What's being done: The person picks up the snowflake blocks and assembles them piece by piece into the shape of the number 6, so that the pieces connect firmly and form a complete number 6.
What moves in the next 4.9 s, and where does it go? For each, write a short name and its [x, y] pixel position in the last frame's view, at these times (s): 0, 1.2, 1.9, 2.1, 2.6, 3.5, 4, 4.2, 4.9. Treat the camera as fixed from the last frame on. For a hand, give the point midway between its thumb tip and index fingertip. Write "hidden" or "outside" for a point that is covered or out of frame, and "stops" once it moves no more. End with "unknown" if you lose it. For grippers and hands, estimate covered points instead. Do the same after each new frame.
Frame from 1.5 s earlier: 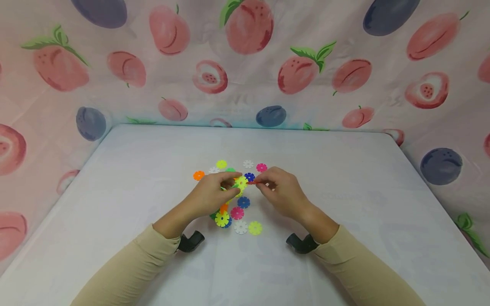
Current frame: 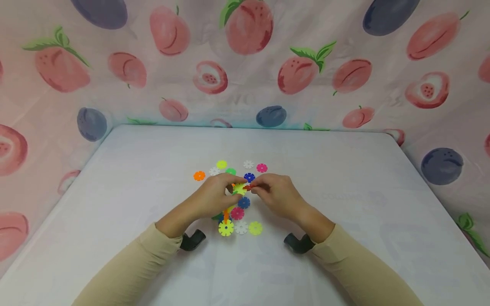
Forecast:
chain of linked snowflake blocks: [230, 207] [227, 208] [227, 211] [225, 212] [223, 210] stops
red snowflake block: [249, 187] [238, 181] [242, 187] [242, 187] [241, 188] stops
yellow snowflake block: [256, 228] [258, 225] [256, 185] [256, 185] [254, 187] [252, 185] stops
right hand: [252, 189] [259, 224] [258, 185] [258, 185] [257, 185] [256, 184] [255, 184] stops

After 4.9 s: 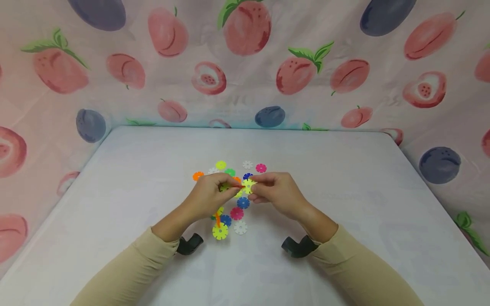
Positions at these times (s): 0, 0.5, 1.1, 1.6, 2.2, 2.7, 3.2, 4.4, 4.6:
yellow snowflake block: [248, 186] [243, 186] [237, 180] [237, 182] [237, 183] stops
blue snowflake block: [243, 203] [243, 203] [245, 203] [247, 204] [252, 205] [257, 185] [254, 185] [249, 187] [249, 186]
left hand: [242, 190] [237, 191] [232, 186] [234, 182] [235, 184] [238, 186] stops
right hand: [251, 184] [253, 184] [248, 206] [248, 205] [248, 207] [257, 187] [254, 188] stops

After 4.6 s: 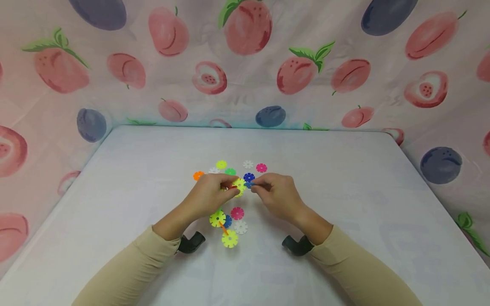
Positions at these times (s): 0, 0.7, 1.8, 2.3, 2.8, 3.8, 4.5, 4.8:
yellow snowflake block: [240, 184] [240, 184] [222, 182] [225, 185] [227, 188] [230, 187] [223, 185] [219, 184]
blue snowflake block: [250, 185] [250, 184] [233, 180] [235, 183] [237, 186] stops
pink snowflake block: [237, 213] [237, 213] [237, 213] [248, 207] [252, 202] [253, 186] [250, 187] [248, 187]
left hand: [241, 187] [242, 188] [229, 184] [231, 188] [233, 189] [240, 189] stops
right hand: [252, 187] [251, 187] [241, 217] [251, 206] [253, 202] [254, 183] [251, 184] [249, 183]

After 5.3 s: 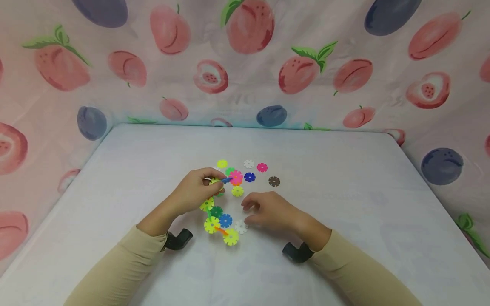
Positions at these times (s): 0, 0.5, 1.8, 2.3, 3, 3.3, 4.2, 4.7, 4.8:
chain of linked snowflake blocks: [207, 206] [209, 207] [215, 211] [216, 212] [219, 218] [217, 219] [211, 215] [200, 215] [200, 216]
red snowflake block: hidden hidden hidden hidden [222, 208] [221, 209] [211, 206] [200, 205] [201, 206]
blue snowflake block: [227, 180] [224, 180] [233, 186] [234, 186] [234, 187] [234, 189] hidden hidden hidden
pink snowflake block: [236, 178] [232, 176] [243, 181] [243, 181] [241, 184] [241, 186] [227, 179] [216, 179] [217, 180]
white snowflake block: [240, 227] hidden [257, 186] [256, 184] [253, 184] [252, 186] [237, 179] [226, 178] [228, 178]
blue snowflake block: [225, 221] [225, 221] [225, 221] [225, 221] [225, 221] [225, 221] [225, 221] [231, 219] [239, 216]
left hand: [226, 183] [224, 178] [235, 183] [239, 183] [242, 186] [243, 187] [230, 181] [220, 180] [221, 181]
right hand: [244, 214] [242, 221] [255, 191] [254, 189] [254, 187] [253, 189] [244, 199] [238, 222] [243, 217]

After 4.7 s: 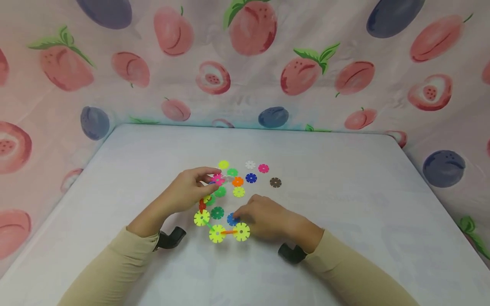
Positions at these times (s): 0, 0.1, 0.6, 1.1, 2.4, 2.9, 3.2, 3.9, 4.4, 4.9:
chain of linked snowflake blocks: [201, 215] [202, 216] [210, 217] [211, 218] [225, 219] [223, 220] [220, 220] [216, 223] stops
red snowflake block: [202, 205] [203, 206] [210, 208] [211, 208] [225, 221] [223, 221] [220, 220] [216, 223] stops
pink snowflake block: [217, 179] [219, 180] [227, 182] [228, 183] [231, 190] [229, 188] [229, 188] [226, 190] [224, 191] [221, 188]
white snowflake block: [228, 178] [230, 178] [238, 180] [238, 181] [242, 187] [240, 187] [240, 188] [239, 194] [234, 191] [231, 188]
blue snowflake block: [233, 219] [240, 217] [250, 213] [252, 214] [254, 186] [252, 189] [251, 190] [249, 195] [245, 191] [242, 186]
left hand: [222, 180] [222, 181] [230, 184] [231, 186] [241, 192] [241, 190] [241, 193] [241, 198] [236, 194] [233, 192]
right hand: [239, 222] [244, 218] [251, 213] [249, 213] [255, 184] [252, 186] [252, 187] [250, 192] [252, 185] [275, 178]

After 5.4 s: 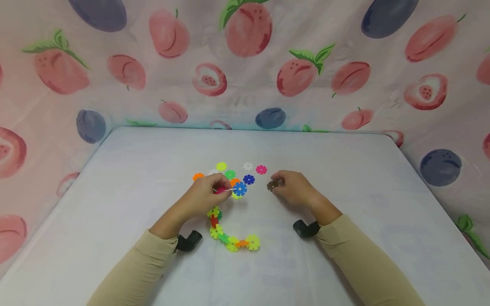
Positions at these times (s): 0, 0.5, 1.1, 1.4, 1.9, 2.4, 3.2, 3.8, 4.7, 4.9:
red snowflake block: [214, 222] [213, 224] [214, 225] [217, 226] [225, 229] [225, 231] [221, 233] stops
brown snowflake block: [273, 185] [271, 187] [258, 183] [254, 188] [251, 189] stops
right hand: [274, 185] [269, 189] [259, 183] [256, 186] [254, 190] [253, 192] stops

